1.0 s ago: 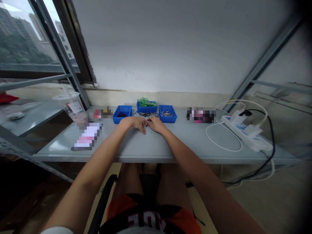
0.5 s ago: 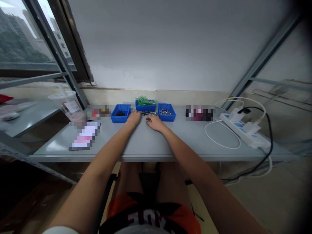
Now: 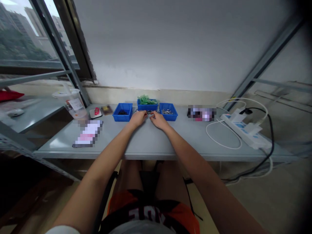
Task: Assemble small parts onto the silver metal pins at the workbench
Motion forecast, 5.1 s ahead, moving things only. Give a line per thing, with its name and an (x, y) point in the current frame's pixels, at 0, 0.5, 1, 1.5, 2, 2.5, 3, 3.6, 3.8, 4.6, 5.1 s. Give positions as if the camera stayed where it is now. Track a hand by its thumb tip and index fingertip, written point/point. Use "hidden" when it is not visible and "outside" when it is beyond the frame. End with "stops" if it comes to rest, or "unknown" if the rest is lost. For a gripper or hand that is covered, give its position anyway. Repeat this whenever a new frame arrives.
left hand: (147, 115)/(147, 116) (147, 116)/(149, 117) (148, 115)/(148, 115) (149, 113)/(149, 114) (150, 116)/(150, 116) (146, 113)/(147, 114) (148, 111)/(148, 112) (147, 115)/(148, 116) (146, 113)/(147, 114) (150, 112)/(150, 113) (148, 109)/(148, 111)
right hand: (151, 117)/(150, 114) (152, 115)/(151, 116) (152, 115)/(151, 116) (151, 114)/(150, 114) (151, 114)/(149, 115) (153, 113)/(151, 114) (152, 115)/(150, 117) (152, 112)/(150, 112) (153, 111)/(151, 111) (151, 116)/(149, 119) (154, 108)/(152, 110)

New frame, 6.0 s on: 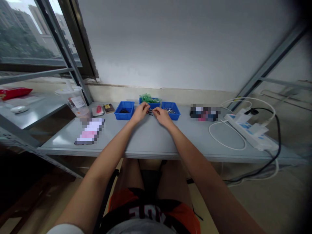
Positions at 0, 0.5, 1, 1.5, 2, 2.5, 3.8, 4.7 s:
silver metal pin: (152, 110) (153, 110) (153, 110) (154, 109) (152, 109) (152, 109) (153, 109) (161, 111)
left hand: (150, 106)/(150, 109) (153, 111)/(153, 112) (151, 111)/(151, 112) (151, 111)/(152, 111) (149, 108)/(150, 109) (150, 108)/(150, 110) (150, 107)/(149, 112) (150, 114)/(150, 113)
right hand: (153, 111)/(152, 113) (152, 113)/(152, 114) (154, 109)/(153, 109) (156, 108)/(154, 110) (154, 111)/(153, 112) (155, 110)/(153, 111) (157, 110)/(154, 110) (162, 106)/(164, 100)

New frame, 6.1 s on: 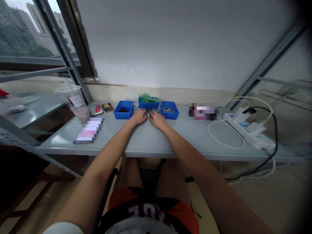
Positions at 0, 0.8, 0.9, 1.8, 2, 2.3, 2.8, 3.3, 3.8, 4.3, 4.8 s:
right hand: (150, 117)/(149, 117) (151, 118)/(150, 118) (150, 119)/(149, 118) (152, 118)/(150, 117) (153, 117)/(150, 117) (152, 117)/(150, 116) (153, 115)/(151, 114) (151, 113)/(149, 112) stops

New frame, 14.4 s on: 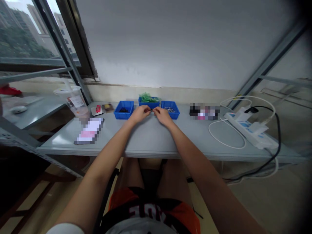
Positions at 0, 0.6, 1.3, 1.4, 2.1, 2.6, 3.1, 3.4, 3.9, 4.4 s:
left hand: (150, 112)/(150, 112) (146, 109)/(146, 110) (140, 106)/(140, 105) (145, 111)/(146, 109) (145, 114)/(145, 111) (147, 115)/(147, 113) (146, 115)/(148, 114) (144, 115)/(147, 115) (144, 114)/(145, 114) (148, 114)/(149, 113)
right hand: (153, 110)/(152, 113) (154, 112)/(152, 110) (152, 118)/(149, 118) (152, 118)/(149, 118) (151, 118)/(149, 118) (151, 118)/(149, 118) (152, 118)/(149, 118) (152, 118)/(149, 118) (152, 118)/(149, 118) (153, 114)/(151, 113)

